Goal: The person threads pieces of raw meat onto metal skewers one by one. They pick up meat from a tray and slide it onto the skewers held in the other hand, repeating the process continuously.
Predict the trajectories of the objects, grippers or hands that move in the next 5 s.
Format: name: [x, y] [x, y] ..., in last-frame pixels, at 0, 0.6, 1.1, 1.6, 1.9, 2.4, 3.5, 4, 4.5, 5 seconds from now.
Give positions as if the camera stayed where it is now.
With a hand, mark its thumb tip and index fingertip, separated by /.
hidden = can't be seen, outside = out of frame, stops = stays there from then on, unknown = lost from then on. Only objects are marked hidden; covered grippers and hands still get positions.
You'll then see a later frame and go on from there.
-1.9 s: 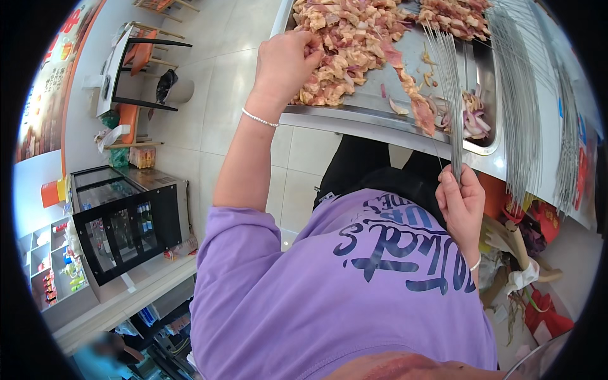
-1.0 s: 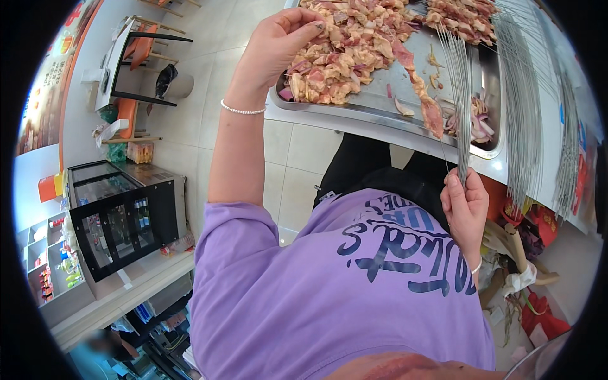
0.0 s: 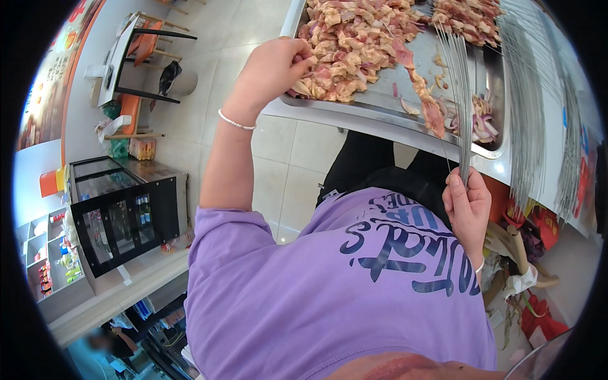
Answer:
thin raw meat strip: hidden [312, 58] [311, 41] [311, 25] [316, 33] hidden hidden hidden hidden hidden
left hand: [306, 62]/[302, 59] [313, 60]/[316, 56] [299, 34]/[306, 30] [295, 15]/[301, 9] [303, 23]/[309, 18] [311, 33]/[310, 24] [331, 28]/[326, 18] [325, 29]/[321, 19] [325, 8]/[320, 2] [302, 14]/[309, 13]

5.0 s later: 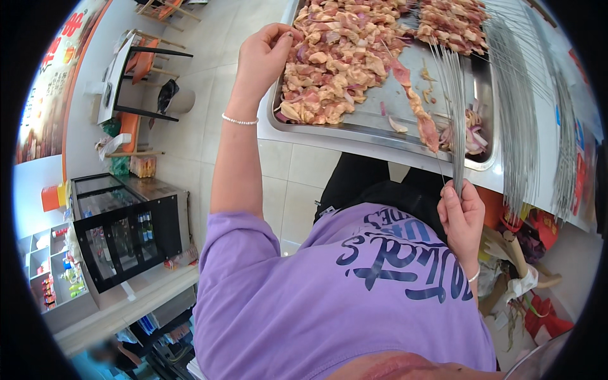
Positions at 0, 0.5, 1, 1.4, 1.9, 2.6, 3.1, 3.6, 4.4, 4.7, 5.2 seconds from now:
bundle of metal skewers: [457, 123] [469, 126] [475, 127] [474, 127] [476, 127] [473, 132] [474, 131] [475, 131] [462, 124] [444, 127] [441, 131]
metal skewer with pink meat: [419, 111] [436, 114] [446, 116] [443, 117] [445, 118] [439, 123] [441, 122] [442, 122] [434, 116] [403, 126] [395, 132]
small raw meat piece: hidden hidden hidden hidden hidden hidden [341, 73] [341, 80] [359, 80] [346, 55] [348, 58]
left hand: [288, 38]/[295, 36] [322, 75]/[324, 68] [321, 66]/[325, 59] [343, 83]/[347, 72] [336, 77]/[338, 70] [348, 90]/[348, 83] [341, 74]/[351, 62] [323, 77]/[323, 74] [352, 81]/[352, 81] [334, 57]/[354, 50] [337, 62]/[354, 56]
right hand: [447, 188]/[445, 190] [455, 191]/[451, 193] [460, 193]/[455, 195] [459, 193]/[454, 195] [459, 194]/[455, 195] [456, 198]/[452, 199] [458, 198]/[453, 198] [459, 197]/[454, 199] [452, 196]/[448, 198] [442, 198]/[439, 202] [440, 199]/[438, 204]

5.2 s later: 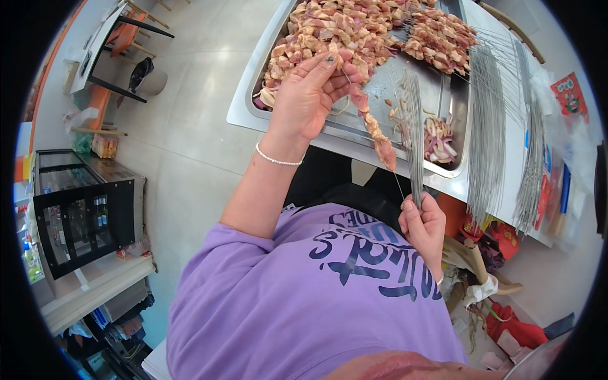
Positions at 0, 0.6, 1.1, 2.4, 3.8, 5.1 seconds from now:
bundle of metal skewers: [414, 139] [424, 132] [417, 125] [507, 51] [440, 128] [422, 145]
metal skewer with pink meat: [374, 131] [379, 127] [376, 119] [468, 50] hidden hidden
metal skewer with pale meat: hidden hidden hidden hidden [389, 135] [375, 139]
pale fatty meat strip: hidden hidden hidden hidden [320, 53] [337, 67]
left hand: [330, 57]/[347, 56] [345, 69]/[362, 70] [348, 54]/[362, 64] [354, 66]/[377, 59] [321, 65]/[318, 70] [348, 78]/[353, 67]
right hand: [407, 202]/[405, 207] [407, 198]/[404, 201] [401, 187]/[398, 191] [523, 81]/[525, 81] [422, 193]/[413, 198] [407, 201]/[408, 210]

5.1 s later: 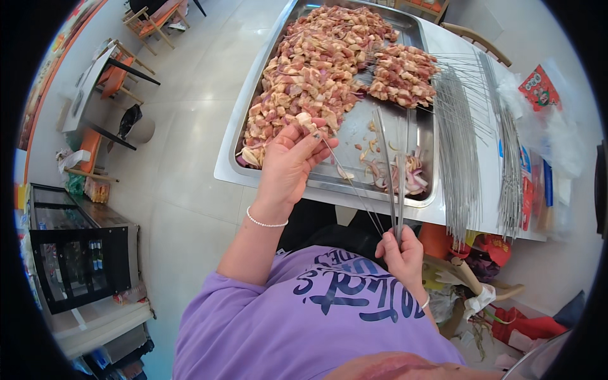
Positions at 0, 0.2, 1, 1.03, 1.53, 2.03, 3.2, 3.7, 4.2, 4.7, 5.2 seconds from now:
bundle of metal skewers: [393, 180] [392, 178] [399, 173] [400, 173] [404, 170] stops
metal skewer with pale meat: [350, 182] [354, 184] [355, 179] [355, 179] [362, 182] stops
pale fatty meat strip: [307, 123] [312, 123] [309, 116] [308, 117] [320, 124] [325, 124] [327, 127] [327, 132] [333, 131] [335, 135] [335, 138]
left hand: [317, 132]/[321, 121] [320, 130]/[326, 122] [309, 120]/[323, 113] [310, 120]/[323, 114] [320, 128]/[334, 125] [313, 120]/[329, 110] [320, 126]/[335, 123] [321, 129]/[335, 127] [319, 122]/[336, 118] [326, 119]/[343, 115] [326, 125]/[342, 123]

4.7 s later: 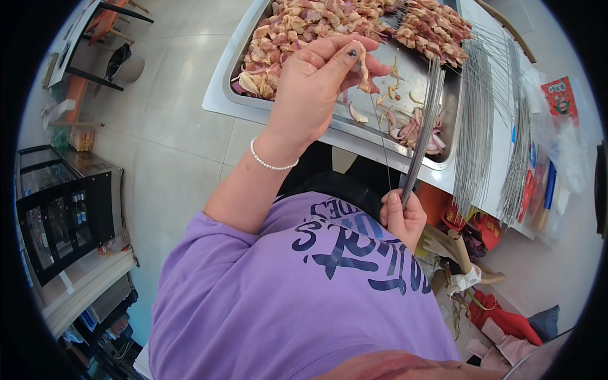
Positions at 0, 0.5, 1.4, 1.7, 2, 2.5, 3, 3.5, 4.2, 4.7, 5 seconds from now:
bundle of metal skewers: [428, 129] [426, 126] [419, 116] [421, 122] [423, 111] [432, 108] [425, 114] [398, 114] [397, 120] [401, 120] [407, 116]
metal skewer with pale meat: [380, 131] [378, 130] [370, 123] [374, 126] [376, 114] [396, 108] [388, 113] [358, 123] [359, 123] [361, 124] [364, 122]
pale fatty meat strip: [362, 66] [363, 69] [350, 60] [356, 65] [369, 79] [395, 103] [387, 113] [359, 124] [360, 126] [362, 127] [365, 124]
pale raw meat piece: hidden hidden hidden hidden hidden hidden hidden [312, 30] [329, 33] [340, 44] [350, 52]
left hand: [355, 45]/[374, 47] [354, 51]/[373, 54] [344, 57]/[361, 50] [350, 57]/[367, 58] [366, 77]/[382, 77] [321, 74]/[328, 47] [308, 47]/[318, 42] [305, 14]/[326, 23] [332, 35]/[348, 39] [341, 48]/[356, 54] [352, 62]/[366, 65]
right hand: [391, 193]/[386, 198] [390, 193]/[384, 198] [384, 188]/[377, 192] [385, 191]/[379, 195] [384, 185]/[377, 189] [398, 172]/[390, 179] [396, 181]/[388, 186] [385, 185]/[380, 195] stops

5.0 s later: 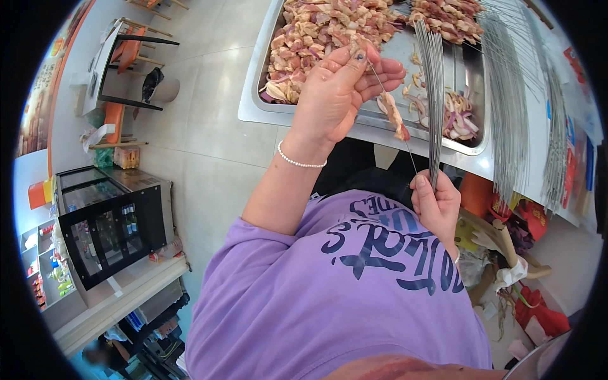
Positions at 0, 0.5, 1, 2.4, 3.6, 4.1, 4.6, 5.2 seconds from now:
bundle of metal skewers: [434, 103] [434, 102] [438, 102] [449, 95] [442, 98] [457, 99] [453, 105] [426, 101]
metal skewer with pale meat: [392, 114] [392, 112] [392, 113] [403, 93] [394, 99] [416, 101] [415, 100] [387, 106]
pale fatty meat strip: [393, 116] [394, 116] [394, 117] [407, 104] [400, 113] [420, 112] [418, 113] [393, 116]
pale raw meat piece: [359, 47] [355, 45] [355, 56] [393, 67] [380, 65] [408, 78] [408, 78] [377, 84]
left hand: [364, 56]/[378, 57] [342, 33]/[364, 29] [340, 39]/[358, 36] [364, 51]/[394, 45] [354, 53]/[381, 45] [300, 51]/[302, 40] [339, 40]/[346, 30] [296, 22]/[318, 21]
right hand: [419, 176]/[415, 185] [420, 177]/[416, 186] [420, 176]/[415, 184] [426, 168]/[422, 173] [425, 172]/[420, 177] [434, 171]/[427, 177] [434, 174]/[427, 180] [420, 175]/[414, 185]

